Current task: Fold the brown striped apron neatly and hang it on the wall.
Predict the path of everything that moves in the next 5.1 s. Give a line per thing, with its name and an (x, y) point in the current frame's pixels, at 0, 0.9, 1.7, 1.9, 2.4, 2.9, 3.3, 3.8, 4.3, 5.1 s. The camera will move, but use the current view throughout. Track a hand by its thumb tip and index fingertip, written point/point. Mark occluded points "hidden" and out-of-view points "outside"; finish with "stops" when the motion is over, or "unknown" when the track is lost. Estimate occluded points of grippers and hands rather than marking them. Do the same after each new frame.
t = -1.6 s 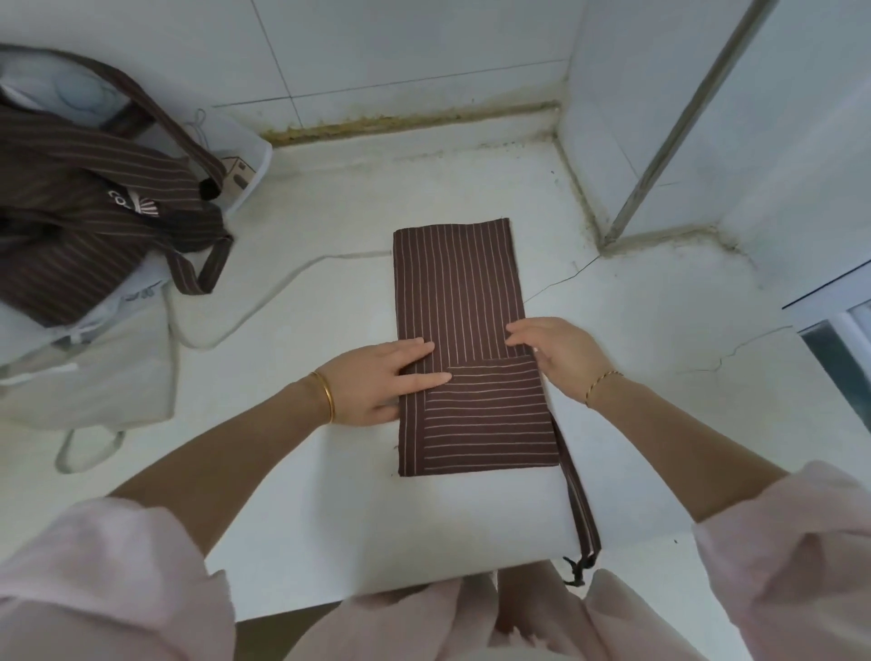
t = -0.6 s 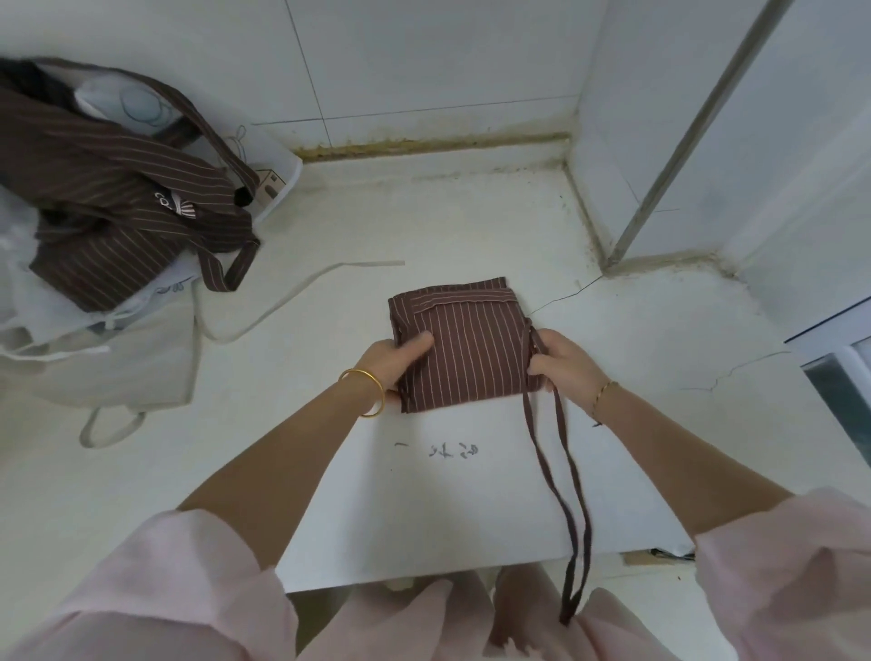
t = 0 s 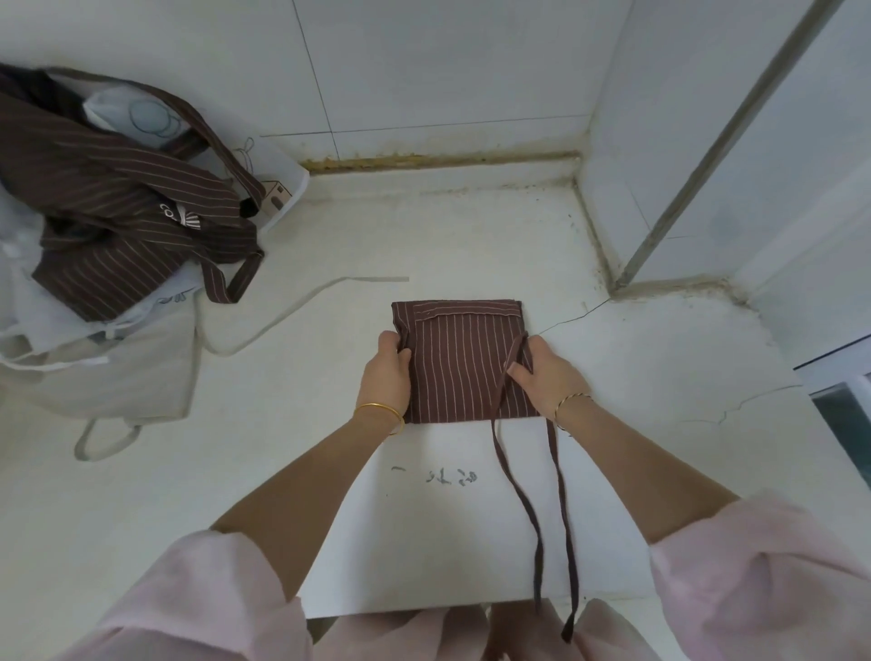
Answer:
brown striped apron: (463, 363) (487, 361) (471, 377) (477, 384) (482, 234) (474, 365) (467, 367) (474, 374) (495, 382) (503, 383)
left hand: (401, 349)/(397, 345) (482, 352)/(482, 308) (455, 337)/(453, 302) (458, 346)/(455, 314) (451, 230)/(455, 213) (447, 379)/(446, 367) (431, 346)/(420, 356) (469, 340)/(462, 310) (514, 356)/(500, 338) (521, 334)/(504, 329)
right hand: (511, 360)/(522, 355) (539, 344)/(538, 353) (503, 334)/(503, 306) (498, 337)/(490, 322) (517, 238)/(504, 202) (508, 366)/(512, 351) (506, 333)/(516, 330) (498, 340)/(521, 333) (551, 349)/(554, 356) (590, 312)/(593, 307)

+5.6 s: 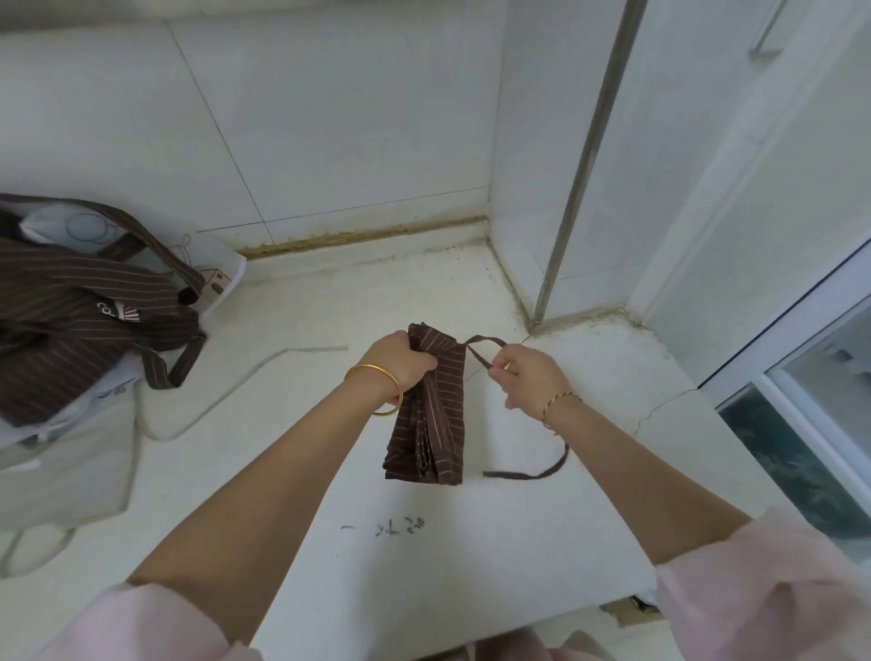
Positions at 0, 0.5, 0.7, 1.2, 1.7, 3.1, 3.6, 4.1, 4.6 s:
brown striped apron: (433, 406) (468, 387) (467, 395) (449, 399) (421, 397) (479, 386) (471, 458) (472, 468) (460, 463)
left hand: (433, 357)/(423, 356) (456, 329)/(461, 330) (463, 332)/(463, 333) (456, 339)/(451, 335) (441, 341)/(427, 335) (437, 365)/(425, 392) (492, 419)/(487, 432) (476, 479)/(464, 452) (463, 409)/(476, 421)
right hand: (492, 369)/(494, 377) (475, 375)/(460, 388) (481, 384)/(469, 392) (476, 384)/(471, 378) (486, 347)/(484, 356) (486, 357)/(503, 361) (475, 429)/(498, 429) (463, 397)/(441, 401) (493, 411)/(470, 393)

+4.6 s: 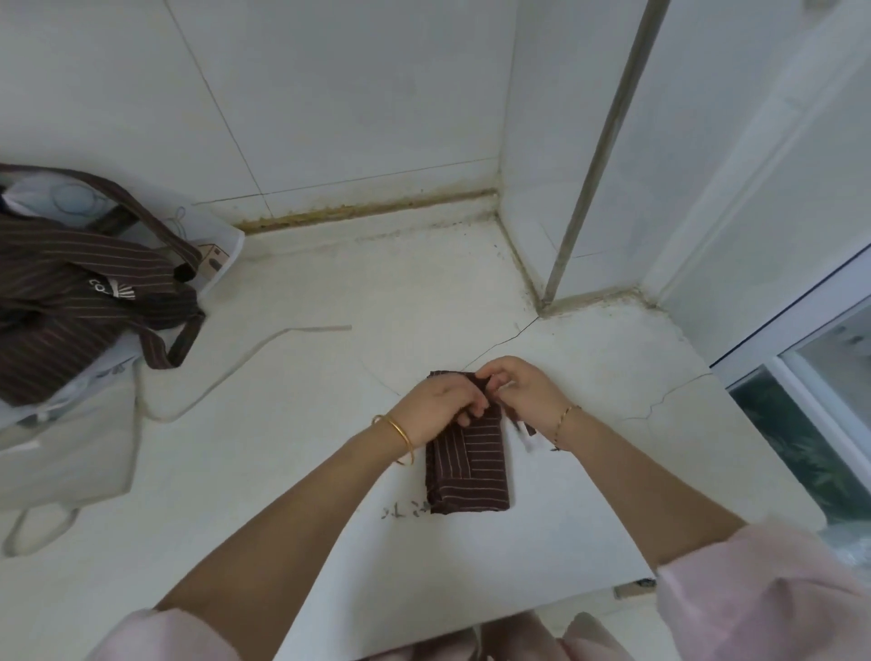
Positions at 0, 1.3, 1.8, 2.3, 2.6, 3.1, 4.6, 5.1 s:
left hand: (471, 392)/(485, 405) (494, 403)/(487, 397) (479, 413)/(496, 408) (477, 402)/(484, 392) (482, 399)/(480, 395) (482, 406)/(477, 400) (495, 392)/(497, 406) (487, 385)/(487, 392)
right hand: (502, 395)/(478, 376) (497, 430)/(496, 423) (513, 411)/(496, 399) (499, 416)/(489, 408) (495, 408)/(508, 418) (505, 406)/(512, 417) (514, 414)/(496, 389) (490, 421)/(501, 407)

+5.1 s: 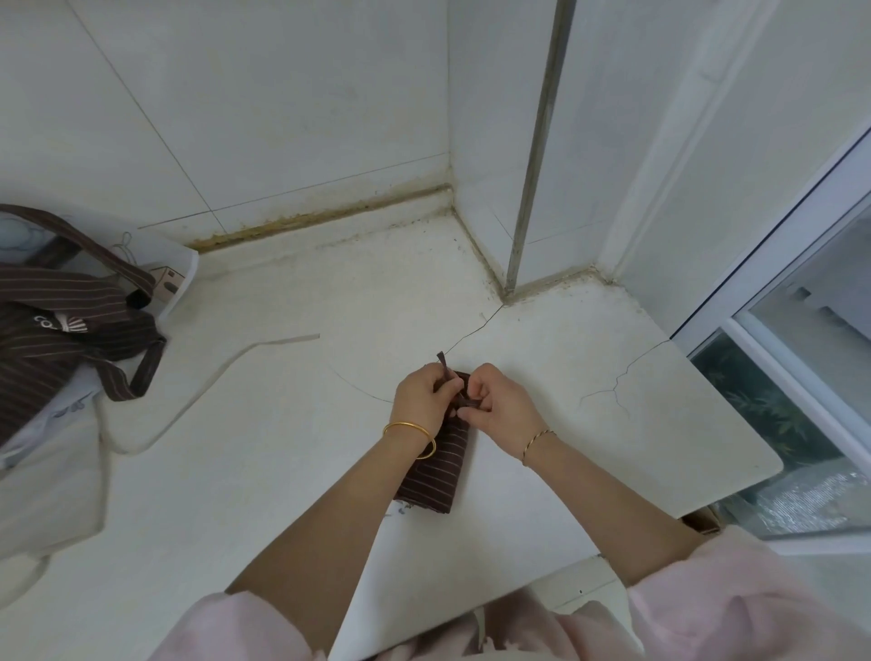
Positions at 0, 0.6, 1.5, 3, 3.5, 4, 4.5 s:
brown striped apron: (444, 447) (450, 439) (448, 421) (784, 218) outside outside outside
left hand: (457, 377)/(458, 384) (444, 395)/(452, 349) (435, 383)/(441, 383) (778, 209)/(741, 191) outside outside outside
right hand: (464, 412)/(472, 397) (469, 397)/(460, 396) (488, 410)/(503, 393) (816, 178)/(820, 169) outside outside outside

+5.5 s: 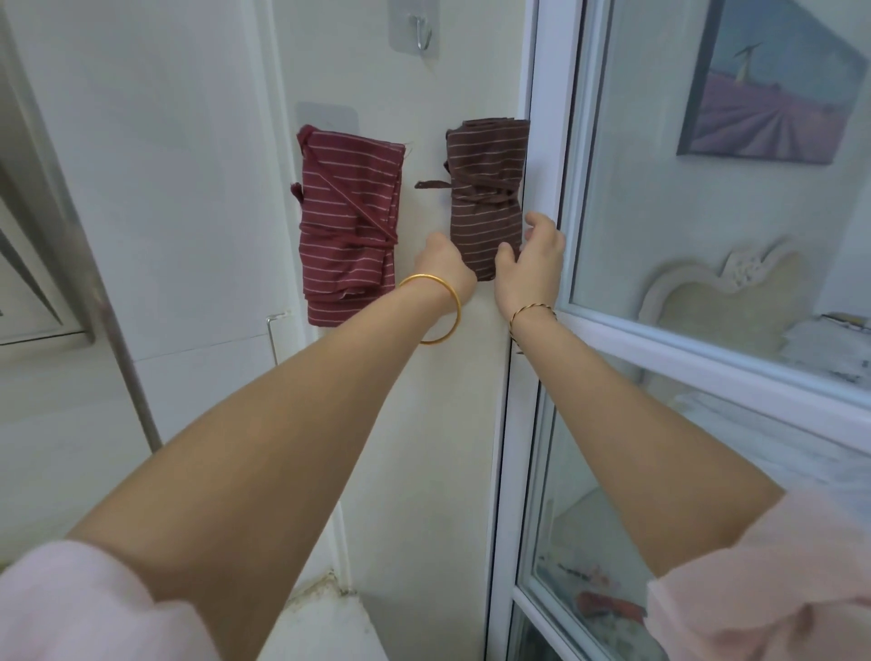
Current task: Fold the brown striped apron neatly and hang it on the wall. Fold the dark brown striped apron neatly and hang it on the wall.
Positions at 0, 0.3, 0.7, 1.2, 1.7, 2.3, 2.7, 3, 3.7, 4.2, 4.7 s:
left hand: (457, 278)/(446, 249) (432, 375)/(441, 363) (196, 610)/(212, 613) outside outside outside outside outside outside unknown
right hand: (507, 243)/(527, 214) (474, 339)/(471, 317) (238, 576)/(226, 569) outside outside outside outside outside outside unknown

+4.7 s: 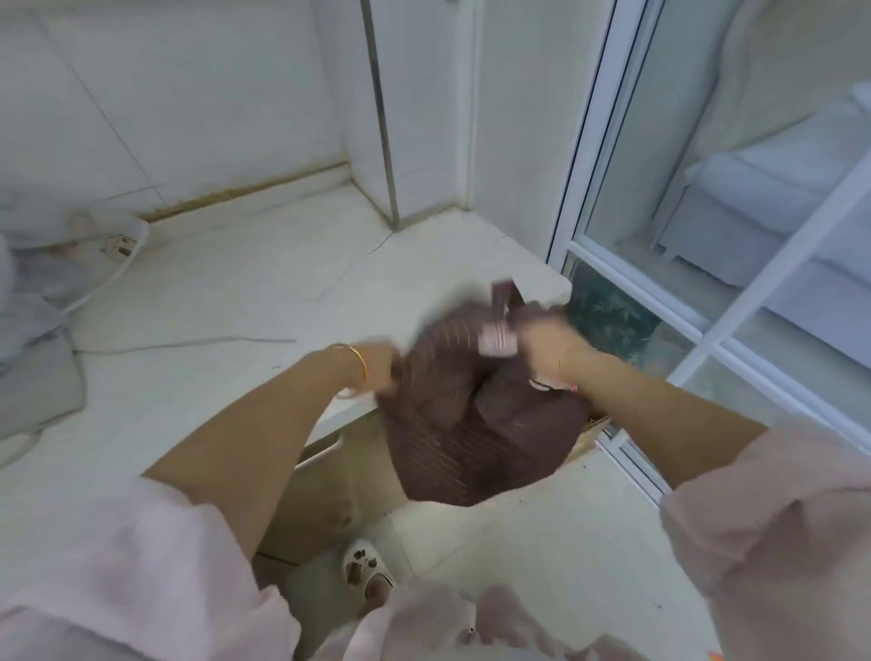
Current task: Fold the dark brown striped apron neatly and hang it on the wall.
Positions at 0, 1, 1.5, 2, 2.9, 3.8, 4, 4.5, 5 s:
dark brown striped apron with coffee logo: (476, 409) (424, 422) (412, 376) (418, 470) outside (285, 296) (293, 299) (273, 303) (274, 296)
left hand: (399, 379)/(401, 378) (332, 362)/(327, 331) (334, 327)/(344, 315) (307, 417)/(304, 415) outside (243, 312)/(223, 310) (254, 305)/(249, 328) (208, 297)/(207, 293) (201, 254)/(200, 260)
right hand: (534, 336)/(518, 324) (495, 335)/(490, 335) (498, 297)/(495, 296) (525, 380)/(531, 380) outside (304, 275)/(313, 271) (318, 277)/(334, 282) (268, 234)/(237, 223) (277, 219)/(277, 225)

